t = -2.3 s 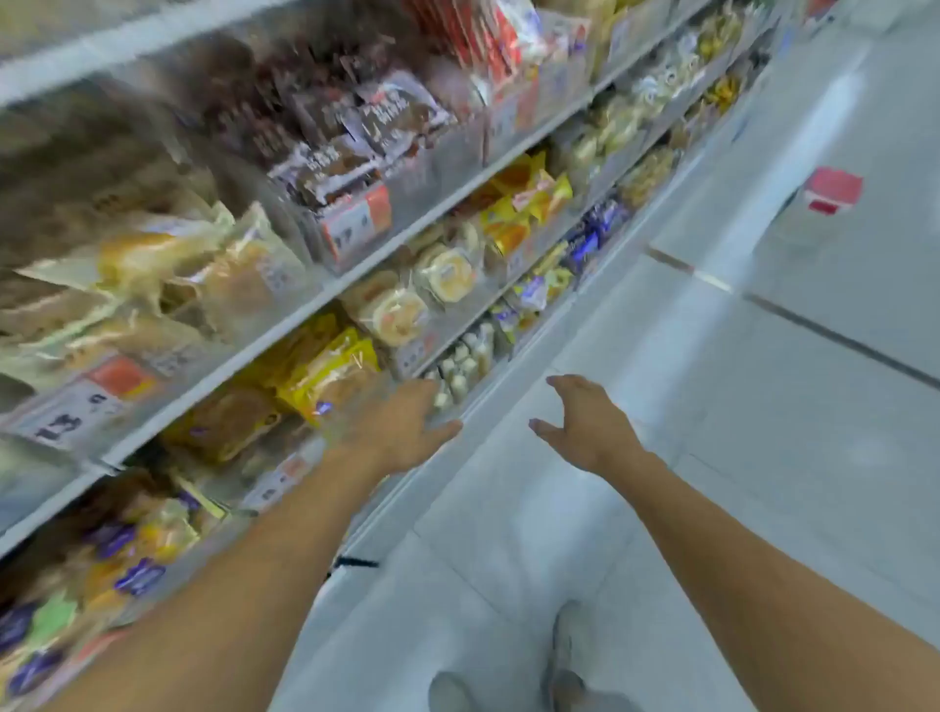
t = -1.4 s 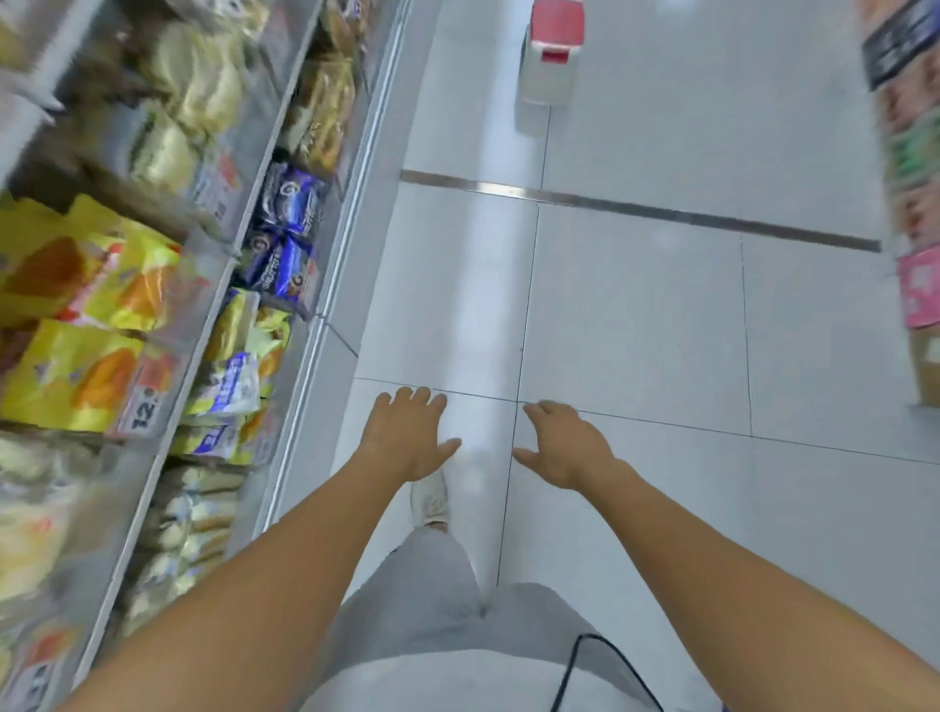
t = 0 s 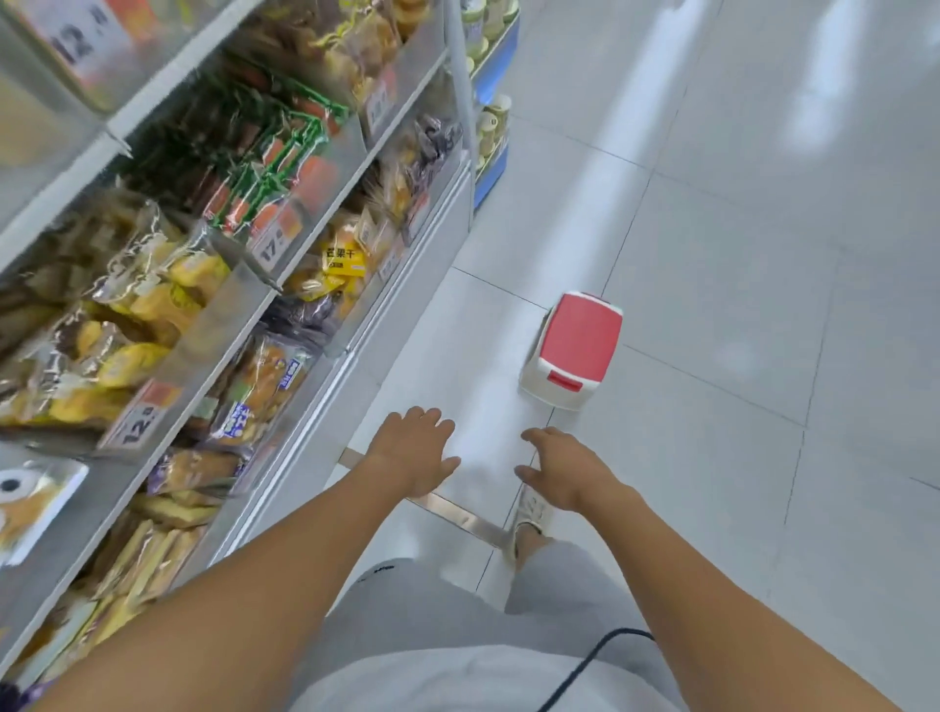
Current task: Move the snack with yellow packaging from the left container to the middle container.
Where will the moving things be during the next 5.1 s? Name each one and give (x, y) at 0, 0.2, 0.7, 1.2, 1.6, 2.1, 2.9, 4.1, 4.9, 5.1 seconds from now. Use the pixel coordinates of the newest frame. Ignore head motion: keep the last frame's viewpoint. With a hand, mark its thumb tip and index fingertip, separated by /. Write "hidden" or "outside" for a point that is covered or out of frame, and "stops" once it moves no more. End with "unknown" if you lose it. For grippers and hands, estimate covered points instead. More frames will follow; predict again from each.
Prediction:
clear plastic bin with 13.8 price tag: (335, 279) (335, 279) (335, 279) (335, 279) (335, 279) (343, 264) (367, 277) stops
left hand: (457, 454)/(446, 423) (474, 369)/(454, 346) (416, 238)/(393, 238) (372, 271)/(355, 272) (368, 291)/(358, 290) (365, 287)/(353, 295) (392, 294)/(384, 305) (427, 230)/(431, 213) (461, 217)/(451, 205) (462, 214)/(448, 211)
right hand: (520, 465)/(527, 431) (528, 373)/(529, 349) (452, 223)/(447, 216) (388, 251)/(372, 249) (376, 268)/(362, 263) (381, 279)/(378, 272) (407, 283)/(403, 282) (433, 191)/(439, 186) (466, 198)/(459, 195) (461, 185)/(462, 181)

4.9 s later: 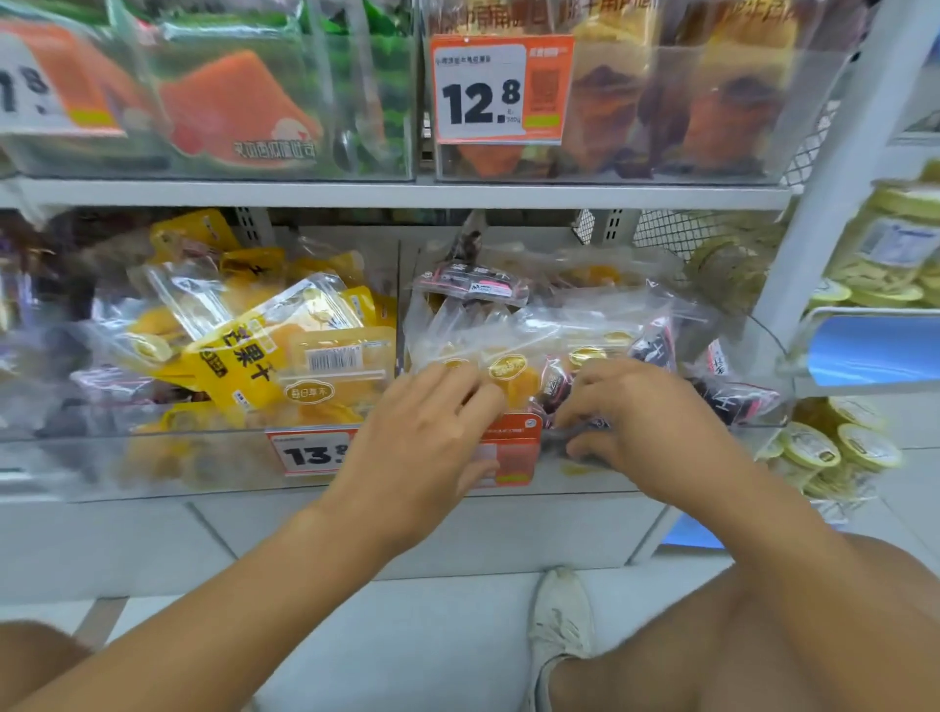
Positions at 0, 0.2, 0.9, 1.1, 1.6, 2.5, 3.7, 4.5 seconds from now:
clear plastic bin with 26.8 price tag: (587, 374) (564, 367) stops
bunch of yellow and clear dried mango packets: (286, 360) (286, 360) (264, 354) (279, 366) (272, 367) (633, 249) (594, 317) (564, 315)
left hand: (501, 471)/(489, 417) (487, 455)/(459, 412) (243, 409)/(194, 312) (256, 412)/(230, 342) (240, 391)/(226, 371) (594, 250)/(600, 226) (566, 365)/(576, 308) (314, 318)/(303, 288)
right hand: (569, 457)/(554, 432) (546, 397)/(542, 379) (329, 431)/(261, 272) (316, 428)/(289, 322) (305, 386)/(350, 354) (675, 252)/(693, 202) (608, 407)/(601, 277) (379, 337)/(380, 300)

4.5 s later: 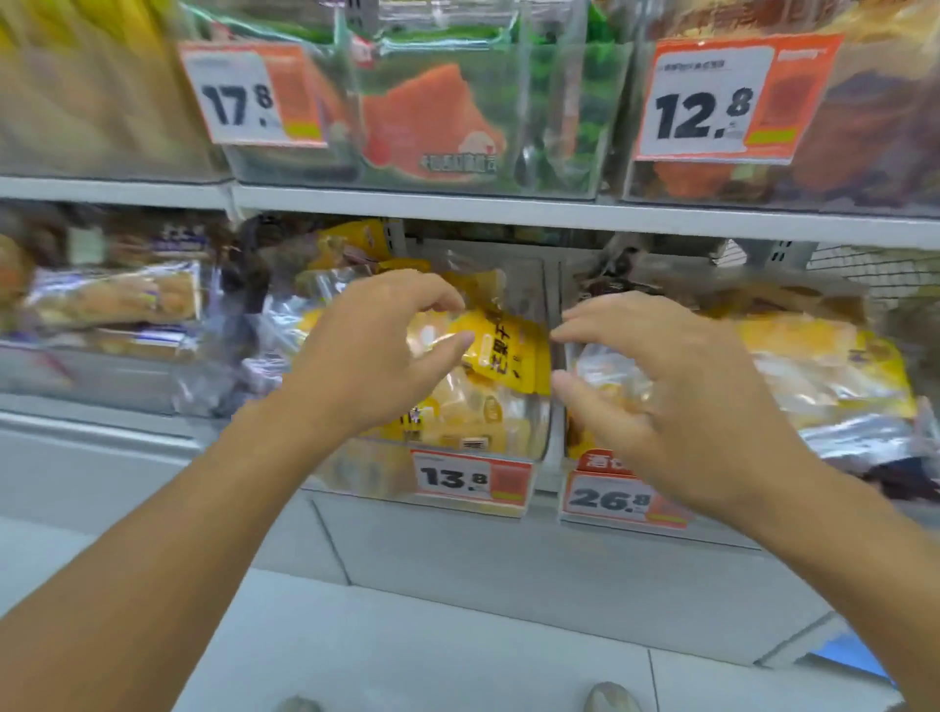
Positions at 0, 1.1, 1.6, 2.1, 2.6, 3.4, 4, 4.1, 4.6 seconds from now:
bunch of clear-backed yellow mango packets: (426, 330) (408, 331) (411, 331) (503, 274) (737, 302) (707, 350) (786, 343) (785, 338) (805, 325)
left hand: (476, 338)/(464, 304) (406, 352)/(387, 341) (332, 303)/(344, 295) (348, 269)/(353, 294) (629, 308)/(639, 294) (715, 407)/(678, 310) (840, 390)/(790, 289) (862, 390)/(789, 291) (865, 366)/(818, 295)
right hand: (559, 370)/(555, 328) (434, 449)/(456, 400) (442, 390)/(417, 361) (570, 267)/(587, 287) (836, 314)/(799, 293) (746, 367)/(773, 303) (848, 335)/(849, 294) (861, 337)/(840, 317) (892, 327)/(862, 321)

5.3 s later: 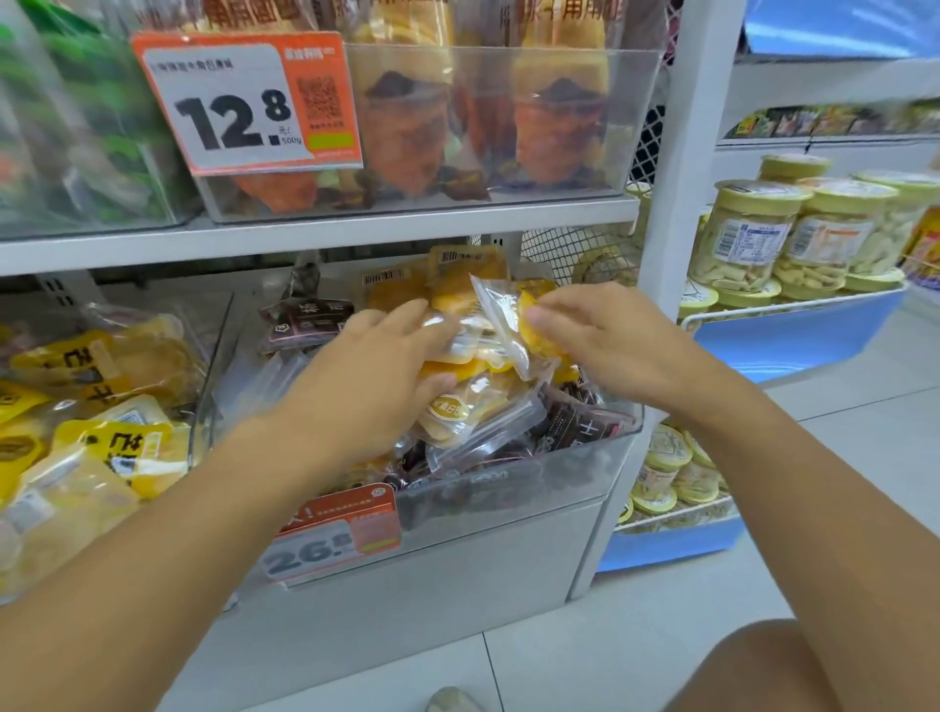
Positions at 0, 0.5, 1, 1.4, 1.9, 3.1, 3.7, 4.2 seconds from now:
bunch of clear-backed yellow mango packets: (482, 323) (485, 318) (521, 284) stops
bunch of yellow dried mango packets: (37, 462) (37, 462) outside outside (17, 467) (265, 305) (294, 364) (309, 367)
left hand: (455, 369)/(458, 313) (446, 359)/(442, 294) outside outside outside (128, 309)/(158, 288) (260, 390)/(252, 349) (251, 367)/(233, 311)
right hand: (525, 313)/(547, 336) (537, 284)/(543, 306) outside/(61, 468) (26, 579)/(56, 446) outside/(23, 476) (345, 309)/(329, 302) (304, 480)/(351, 375) (276, 464)/(302, 330)

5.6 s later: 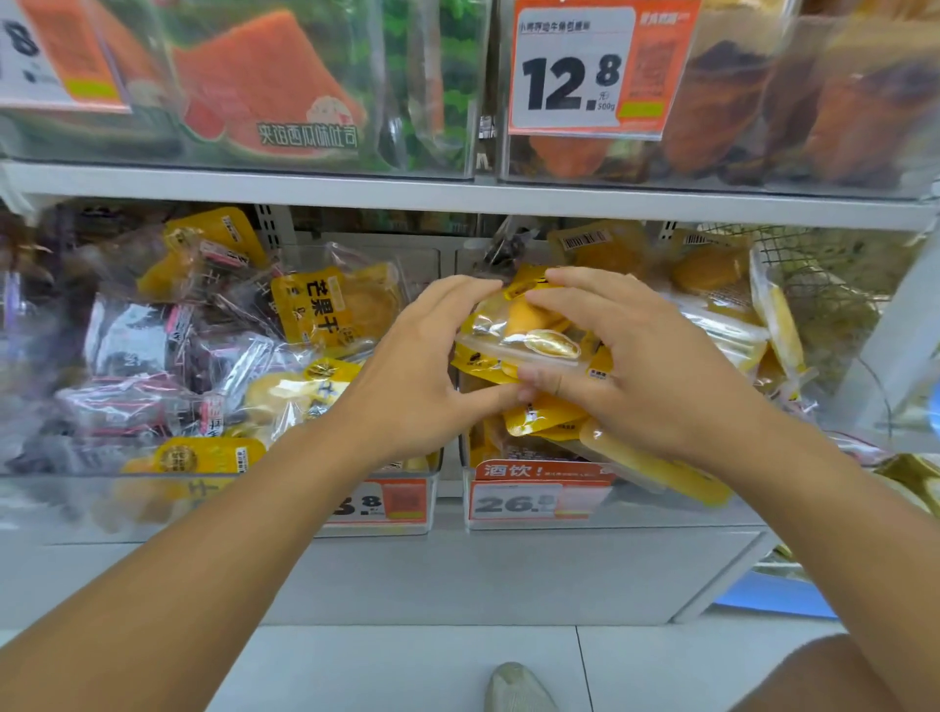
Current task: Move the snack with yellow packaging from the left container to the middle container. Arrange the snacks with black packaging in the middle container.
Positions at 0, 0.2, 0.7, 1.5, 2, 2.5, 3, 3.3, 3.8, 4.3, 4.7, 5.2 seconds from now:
bunch of yellow dried mango packets: (532, 352) (545, 354) (558, 335) (577, 333) (586, 334) (566, 335) (551, 336) (555, 339) (553, 363) (576, 374) (580, 371) (497, 319)
left hand: (538, 382)/(508, 282) (531, 382)/(511, 295) (525, 351)/(511, 267) (579, 378)/(525, 293) (585, 405)/(554, 269) (546, 433)/(570, 312) (529, 424)/(530, 280) (533, 413)/(510, 319) (519, 393)/(511, 374) (561, 416)/(535, 385) (577, 416)/(545, 403) (472, 332)/(445, 306)
right hand: (520, 365)/(526, 284) (542, 436)/(531, 287) (598, 425)/(600, 306) (639, 419)/(634, 360) (624, 453)/(631, 332) (643, 403)/(652, 365) (551, 395)/(581, 288) (553, 398)/(601, 329) (579, 405)/(637, 390) (666, 463)/(620, 344) (640, 440)/(641, 385) (495, 330)/(513, 340)

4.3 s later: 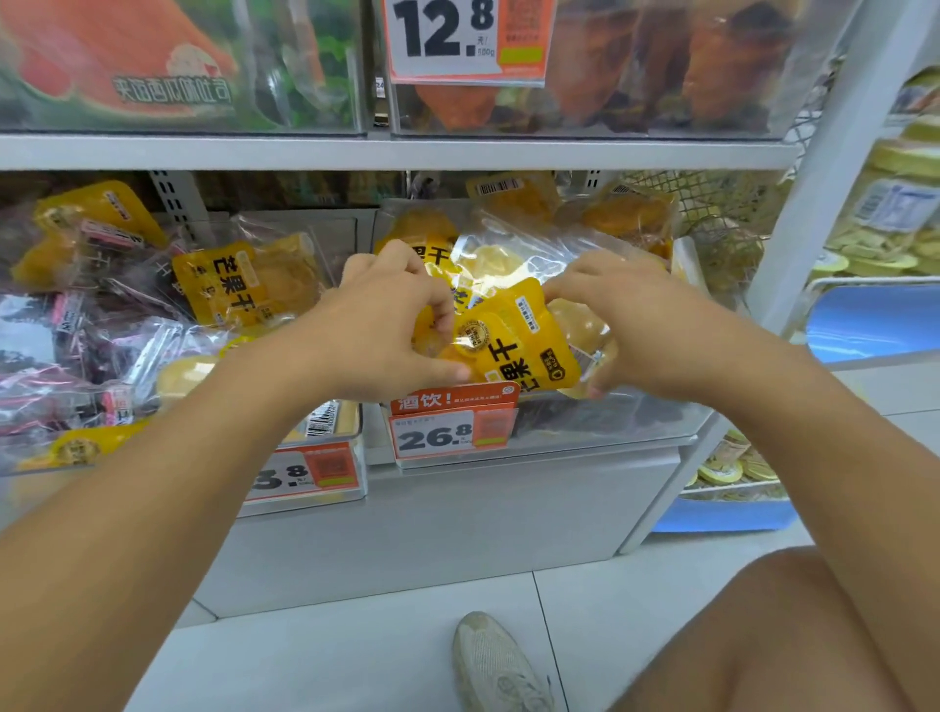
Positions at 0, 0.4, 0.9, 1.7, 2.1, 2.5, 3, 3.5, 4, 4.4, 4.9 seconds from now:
bunch of yellow dried mango packets: (499, 330) (503, 327) (414, 281) stops
yellow dried mango packet: (84, 230) (84, 230) (84, 230) (84, 230) (55, 230) (56, 226) (194, 362) (239, 380) stops
yellow dried mango packet: (247, 279) (247, 279) (247, 279) (247, 279) (247, 279) (247, 279) (247, 279) (237, 305) (236, 340) (194, 329) (194, 329)
bunch of black snack packets in clear wrap: (51, 345) (51, 345) (51, 345) (44, 347) (22, 340) (36, 345) (52, 349) (72, 336) (96, 342) (57, 361) (80, 356)
left hand: (476, 367)/(450, 340) (493, 366)/(459, 356) (378, 291)/(349, 268) (87, 388)/(56, 362) (48, 339)/outside (59, 341)/outside (12, 343)/(33, 341) (88, 351)/(65, 340) (109, 355)/(127, 345) outside (28, 349)/(37, 329)
right hand: (580, 402)/(532, 295) (556, 385)/(553, 332) (393, 284)/(413, 293) (116, 370)/(189, 344) (16, 254)/(68, 247) (34, 269)/(44, 250) (223, 371)/(213, 369) (199, 320)/(223, 306) (236, 313)/(238, 333) (75, 326)/(110, 300) (88, 316)/(152, 301)

